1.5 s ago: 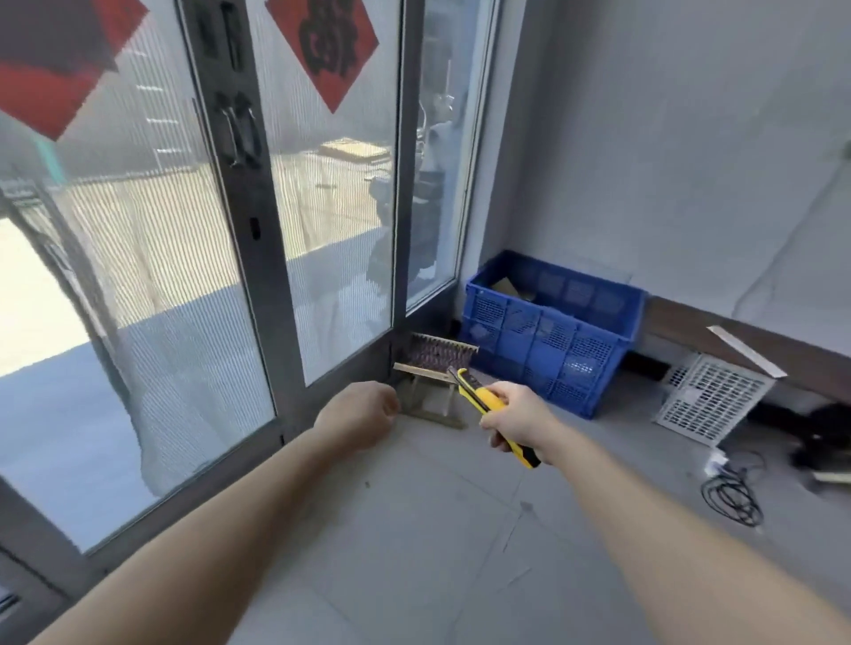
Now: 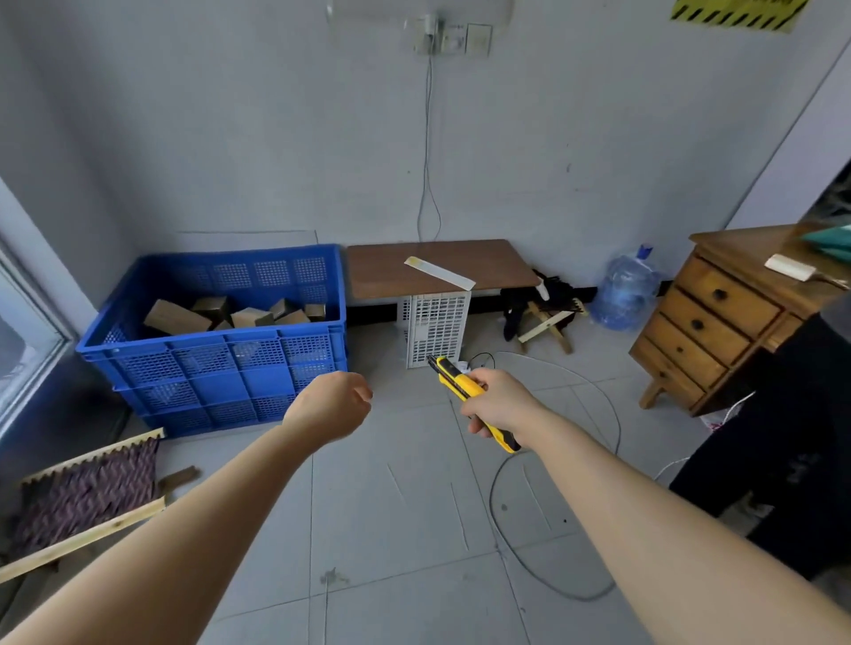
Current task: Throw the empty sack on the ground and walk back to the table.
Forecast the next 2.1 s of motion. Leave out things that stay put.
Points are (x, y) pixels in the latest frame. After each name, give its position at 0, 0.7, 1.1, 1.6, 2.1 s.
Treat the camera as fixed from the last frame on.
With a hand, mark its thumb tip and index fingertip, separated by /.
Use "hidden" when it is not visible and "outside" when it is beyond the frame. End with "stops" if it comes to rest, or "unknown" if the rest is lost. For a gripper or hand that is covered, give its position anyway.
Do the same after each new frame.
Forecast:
yellow and black utility knife: (473, 400) (461, 276) (447, 242) (425, 225) (405, 238)
left hand: (359, 397)/(371, 398) (384, 267)/(392, 271) (384, 237)/(389, 239) (378, 224)/(382, 229) (369, 236)/(374, 239)
right hand: (471, 409)/(457, 384) (459, 281)/(452, 272) (445, 245)/(440, 240) (424, 226)/(418, 225) (402, 231)/(398, 236)

